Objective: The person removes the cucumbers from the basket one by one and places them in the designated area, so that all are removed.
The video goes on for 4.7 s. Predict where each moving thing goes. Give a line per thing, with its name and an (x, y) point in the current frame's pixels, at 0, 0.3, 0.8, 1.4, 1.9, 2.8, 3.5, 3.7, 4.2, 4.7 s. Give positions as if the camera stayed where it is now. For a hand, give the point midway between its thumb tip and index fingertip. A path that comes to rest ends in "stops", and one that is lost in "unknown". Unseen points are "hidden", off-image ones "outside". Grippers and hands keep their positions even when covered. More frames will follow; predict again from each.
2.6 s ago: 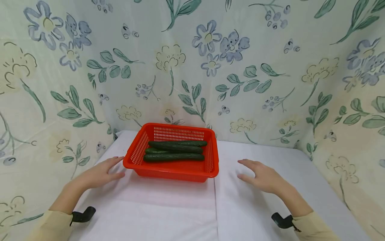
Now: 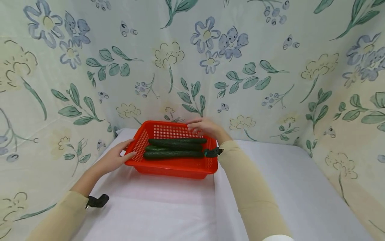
right hand: (190, 125) (186, 130) (185, 135) (183, 140) (182, 142) (182, 145) stops

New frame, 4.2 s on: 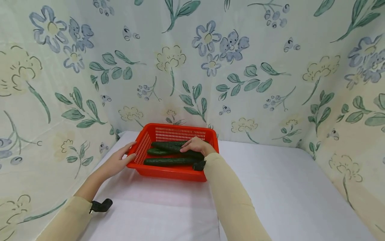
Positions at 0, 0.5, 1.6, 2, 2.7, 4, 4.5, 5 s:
dark green cucumber: (178, 149) (178, 149) (178, 150) (178, 150) (179, 151) (184, 138) (191, 131) (203, 125)
right hand: (183, 150) (183, 150) (183, 150) (184, 151) (184, 152) (188, 139) (194, 132) (207, 127)

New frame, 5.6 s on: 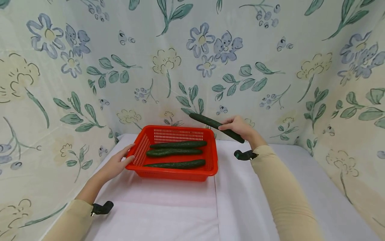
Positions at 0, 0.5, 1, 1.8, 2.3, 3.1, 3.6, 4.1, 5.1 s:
dark green cucumber: (218, 125) (235, 127) (251, 133) (275, 142) (289, 154) (290, 165) (290, 165) (289, 166) (286, 168)
right hand: (222, 128) (239, 130) (256, 135) (281, 143) (292, 155) (298, 167) (296, 167) unknown

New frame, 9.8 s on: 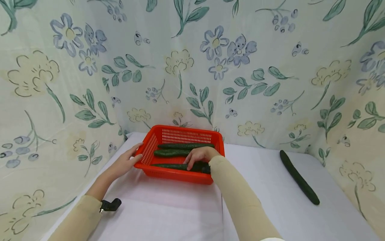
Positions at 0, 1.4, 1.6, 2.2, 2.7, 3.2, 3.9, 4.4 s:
dark green cucumber: (182, 167) (182, 163) (182, 162) (182, 162) (182, 160) (182, 154) (196, 133) (220, 126)
right hand: (188, 168) (187, 163) (188, 163) (188, 163) (188, 160) (187, 154) (201, 134) (224, 128)

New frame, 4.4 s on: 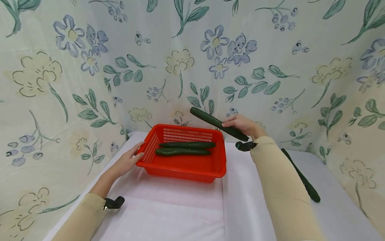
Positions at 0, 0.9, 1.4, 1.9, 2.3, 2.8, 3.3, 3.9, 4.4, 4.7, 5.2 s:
dark green cucumber: (220, 125) (261, 140) (278, 155) (283, 163) (281, 170) (281, 172) (280, 171) (279, 170) (279, 170) (279, 170) hidden
right hand: (225, 127) (263, 140) (280, 153) (289, 163) (289, 170) (289, 173) (287, 173) (286, 166) (271, 148) (257, 136) (233, 127)

